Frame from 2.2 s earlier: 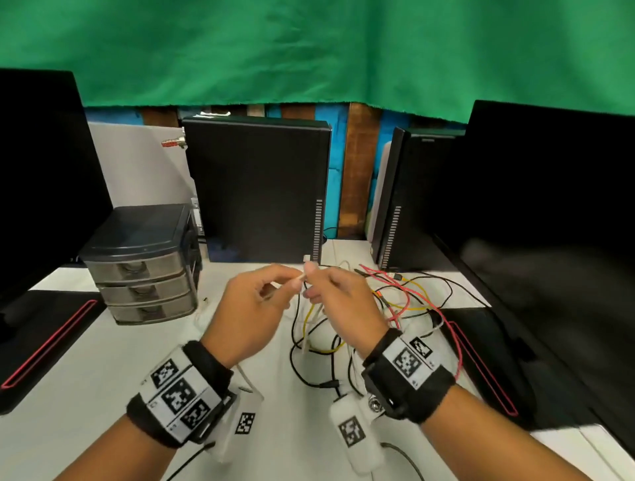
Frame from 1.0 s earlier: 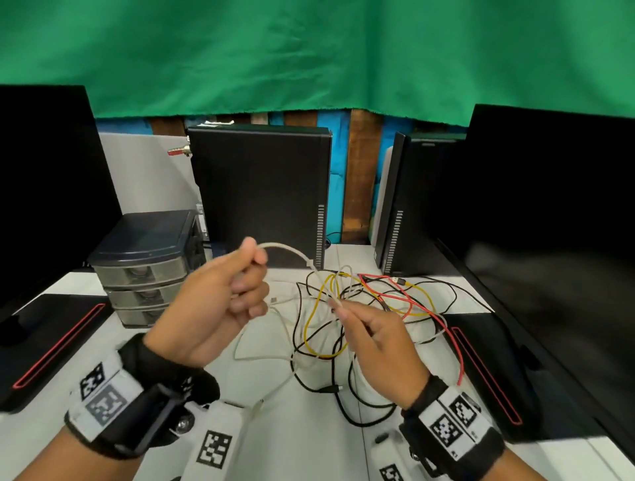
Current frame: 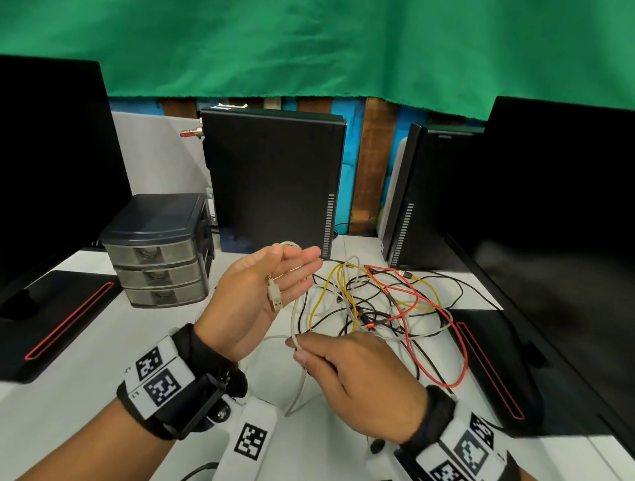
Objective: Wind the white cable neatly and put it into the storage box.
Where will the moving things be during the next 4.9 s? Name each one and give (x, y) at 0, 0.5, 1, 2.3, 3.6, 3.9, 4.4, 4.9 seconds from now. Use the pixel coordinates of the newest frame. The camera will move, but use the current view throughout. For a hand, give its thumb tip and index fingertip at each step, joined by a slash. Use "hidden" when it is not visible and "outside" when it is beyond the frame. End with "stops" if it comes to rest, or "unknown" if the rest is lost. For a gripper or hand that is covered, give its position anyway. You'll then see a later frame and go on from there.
white cable: (295, 315) (331, 318) (289, 308) (318, 280) (285, 257) (335, 301) (292, 264) (333, 311)
left hand: (279, 245)/(304, 254) (329, 310)/(335, 341) (273, 235)/(302, 234) (320, 283)/(328, 300) (294, 258)/(299, 291) (327, 293)/(333, 350) (280, 236)/(311, 268) (329, 288)/(350, 332)
right hand: (299, 352)/(295, 354) (362, 293)/(357, 304) (302, 347)/(295, 366) (318, 343)/(318, 362) (321, 328)/(321, 344) (369, 284)/(359, 293) (300, 355)/(304, 369) (360, 302)/(354, 310)

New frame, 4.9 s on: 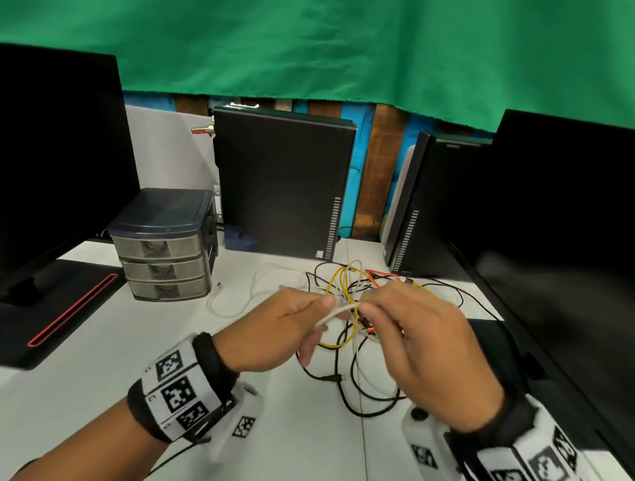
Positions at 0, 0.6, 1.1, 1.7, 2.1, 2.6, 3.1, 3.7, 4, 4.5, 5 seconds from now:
white cable: (337, 312) (335, 310) (346, 304) (362, 303) (349, 316) (353, 331) (359, 317) (341, 326) (337, 323) (350, 313) (355, 312)
left hand: (334, 290)/(353, 335) (328, 276)/(326, 309) (332, 273)/(350, 282) (324, 277)/(336, 277) (320, 313)/(337, 327) (345, 311)/(353, 316) (348, 308)/(372, 302) (327, 301)/(350, 290) (326, 296)/(345, 286) (336, 295)/(364, 283) (350, 310)/(358, 278)
right hand: (365, 305)/(359, 312) (358, 309)/(348, 282) (358, 295)/(345, 296) (385, 282)/(370, 276) (369, 294)/(355, 287) (351, 306)/(338, 310) (372, 299)/(358, 306) (346, 311)/(346, 303) (354, 303)/(353, 306) (369, 291)/(357, 283) (368, 289)/(354, 280)

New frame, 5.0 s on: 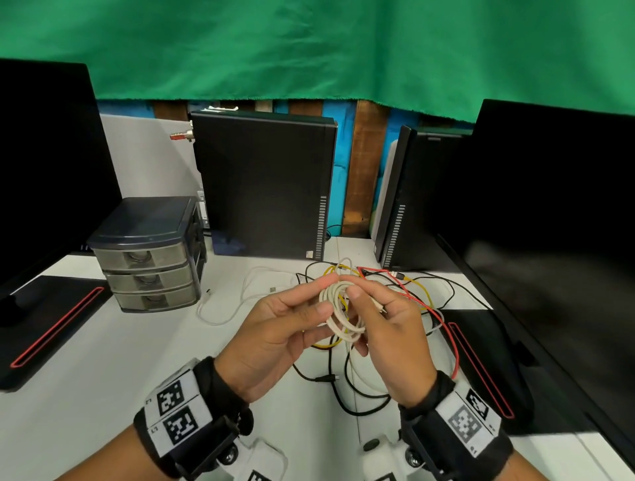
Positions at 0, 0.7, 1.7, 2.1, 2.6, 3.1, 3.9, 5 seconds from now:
white cable: (340, 311) (334, 329) (337, 318) (335, 329) (327, 324) (314, 319) (300, 311) (239, 331)
left hand: (334, 310)/(342, 277) (324, 313)/(344, 308) (321, 303)/(333, 308) (330, 295)/(319, 328) (321, 296)/(311, 329) (300, 272)/(291, 325) (292, 283)/(284, 312) (147, 288)/(133, 249)
right hand: (354, 287)/(339, 279) (342, 301)/(326, 289) (350, 298)/(337, 281) (339, 309)/(330, 307) (340, 306)/(353, 321) (333, 313)/(316, 302) (312, 295)/(303, 291) (260, 313)/(250, 315)

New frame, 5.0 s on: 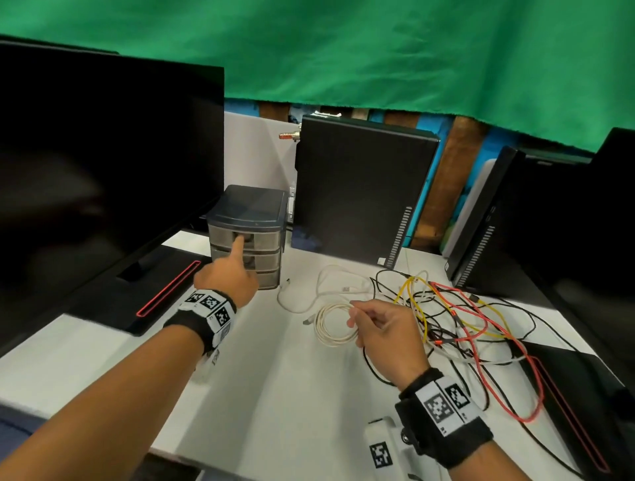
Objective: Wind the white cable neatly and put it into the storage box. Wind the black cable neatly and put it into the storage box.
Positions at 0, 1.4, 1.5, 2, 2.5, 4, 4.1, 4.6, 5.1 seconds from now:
white cable: (334, 323) (256, 250) (254, 249) (242, 252) (238, 242) (254, 237) stops
black cable: (377, 372) hidden hidden hidden hidden (405, 393) (402, 389) (389, 343) (405, 363)
translucent top drawer: (244, 239) (250, 264) (247, 264) (241, 269) (243, 266) (269, 261) stops
left hand: (249, 269)/(241, 232) (256, 263)/(245, 269) (258, 262)/(246, 269) (258, 266)/(247, 267) (253, 266)/(249, 268) (412, 387)/(412, 384) (412, 367)/(413, 369) (371, 334)/(371, 324) (418, 327)/(414, 357)
right hand: (355, 310)/(346, 310) (266, 232)/(274, 238) (271, 237)/(271, 238) (238, 241)/(258, 264) (233, 243)/(247, 260) (426, 384)/(432, 405) (421, 390)/(422, 389) (439, 361)/(433, 361) (417, 371)/(400, 361)

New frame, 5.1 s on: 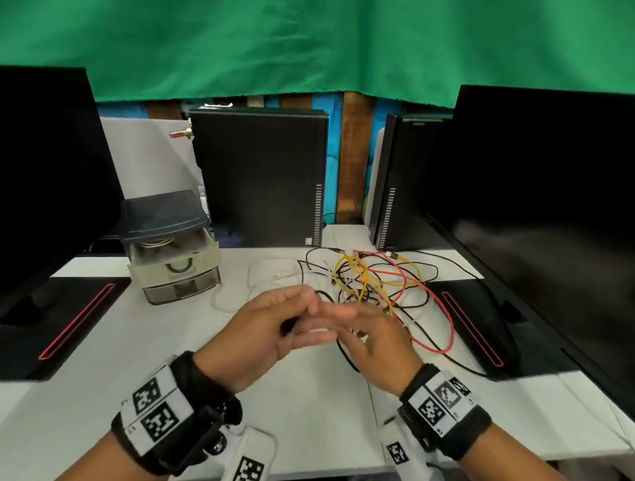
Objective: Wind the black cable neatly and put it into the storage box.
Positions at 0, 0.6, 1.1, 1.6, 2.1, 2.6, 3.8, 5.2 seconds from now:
black cable: (332, 325) (316, 320) (334, 256) (295, 296) (279, 308) (322, 321) (290, 290) (277, 317)
left hand: (310, 285)/(309, 312) (280, 322)/(287, 333) (306, 313)/(292, 343) (282, 273)/(280, 305) (258, 256)/(284, 262) (320, 307)/(343, 337) (275, 258)/(313, 274) (280, 262)/(295, 296)
right hand: (333, 327)/(322, 323) (351, 317)/(355, 321) (391, 155)/(389, 156) (297, 257)/(283, 241) (295, 339)/(277, 331) (342, 294)/(335, 297) (307, 330)/(292, 327) (297, 361)/(302, 371)

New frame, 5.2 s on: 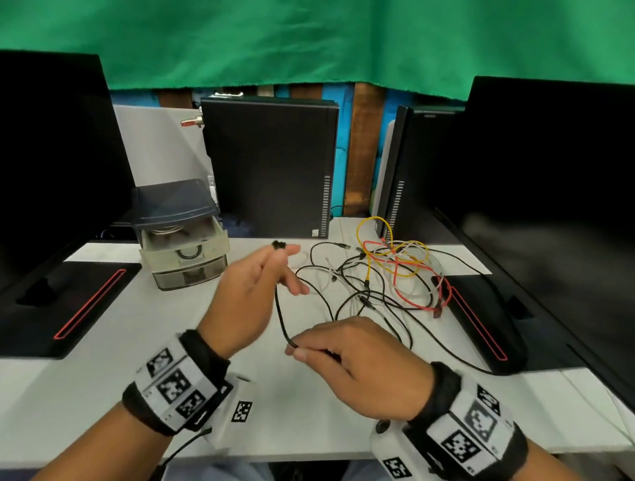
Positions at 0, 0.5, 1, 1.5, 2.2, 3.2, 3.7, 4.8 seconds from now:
black cable: (279, 303) (319, 281) (253, 298) (331, 287) (238, 238) (253, 273) (311, 275) (292, 273)
left hand: (283, 249)/(298, 284) (303, 253)/(334, 286) (230, 223)/(253, 239) (321, 293)/(312, 330) (222, 197)/(248, 248) (260, 226)/(275, 270) (301, 248)/(345, 279) (294, 249)/(316, 267)
right hand: (297, 345)/(303, 356) (350, 272)/(335, 266) (290, 344)/(275, 342) (381, 256)/(375, 251) (353, 171)/(348, 160) (271, 334)/(255, 343) (343, 279)/(336, 284) (291, 325)/(294, 349)

